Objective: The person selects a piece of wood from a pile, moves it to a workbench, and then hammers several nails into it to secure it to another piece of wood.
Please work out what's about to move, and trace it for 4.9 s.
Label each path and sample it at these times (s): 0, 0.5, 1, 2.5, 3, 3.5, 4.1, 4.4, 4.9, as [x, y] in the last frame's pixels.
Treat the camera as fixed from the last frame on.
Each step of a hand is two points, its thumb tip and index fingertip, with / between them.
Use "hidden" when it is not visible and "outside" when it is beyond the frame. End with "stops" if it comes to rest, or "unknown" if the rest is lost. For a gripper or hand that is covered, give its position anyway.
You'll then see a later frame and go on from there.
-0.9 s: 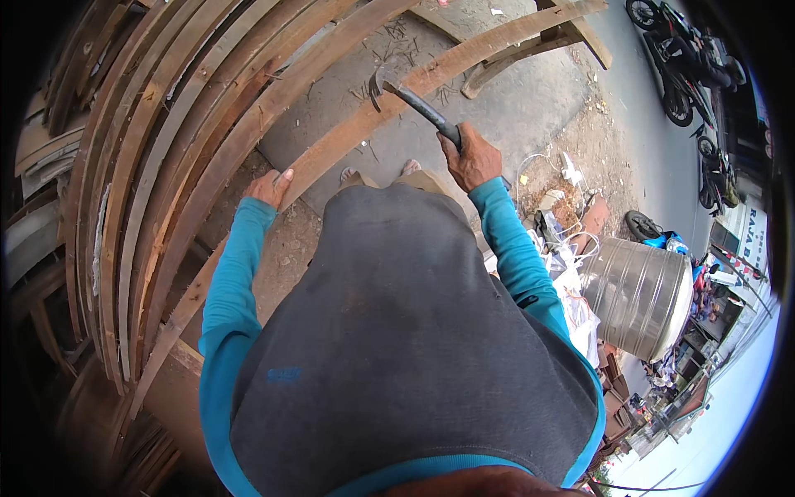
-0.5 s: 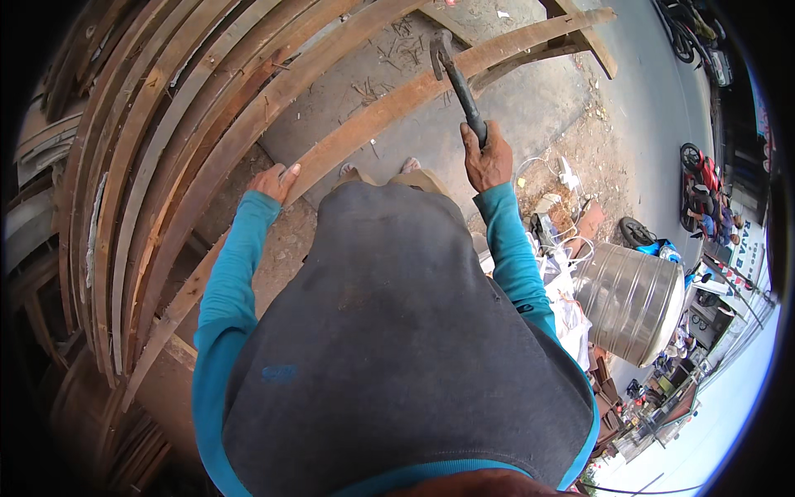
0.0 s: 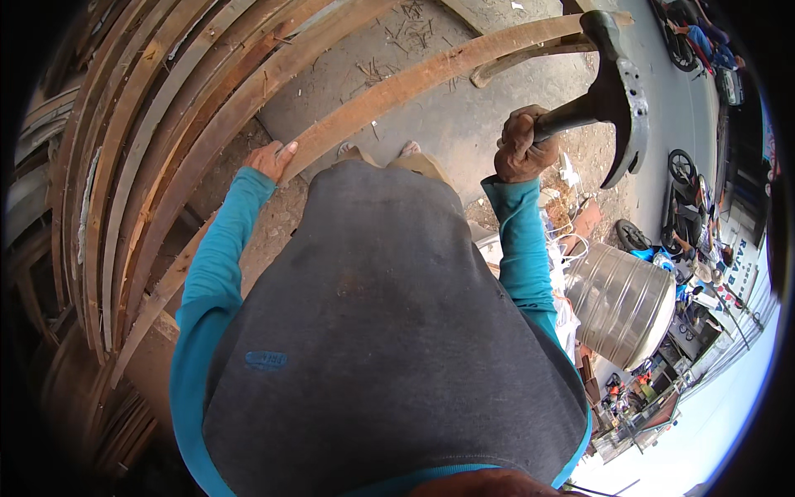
black claw hammer: [584, 111] [612, 172] [612, 213] [622, 100] [495, 102] [481, 75] [499, 65] [506, 68] [472, 93]
long brown wooden plank: [311, 144] [311, 144] [309, 145] [308, 152] [259, 193] [252, 203] [327, 156] [350, 136] [353, 120]
left hand: [293, 145]/[279, 148] [294, 146]/[282, 152] [291, 146]/[283, 153] [291, 149]/[290, 158] [232, 218]/[234, 225] [189, 278]/[193, 248] [211, 260]/[221, 244] [290, 201]/[280, 207] [360, 142]/[337, 112]
right hand: [522, 113]/[515, 117] [547, 133]/[548, 124] [569, 166]/[561, 135] [561, 100]/[551, 103] [485, 105]/[485, 127] [467, 74]/[470, 89] [482, 68]/[483, 84] [492, 80]/[499, 98] [494, 124]/[506, 118]

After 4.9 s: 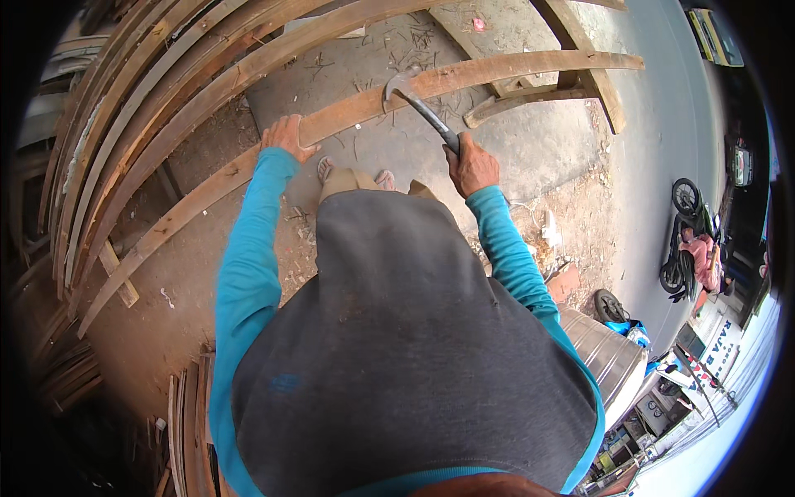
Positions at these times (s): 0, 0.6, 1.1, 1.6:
black claw hammer: [429, 116] [437, 111] [413, 106] [416, 108]
left hand: [315, 149]/[300, 116] [324, 151]/[310, 129] [328, 149]/[315, 125] [324, 156]/[313, 133]
right hand: [446, 150]/[461, 146] [431, 148]/[448, 158] [414, 132]/[434, 144] [412, 140]/[432, 154]

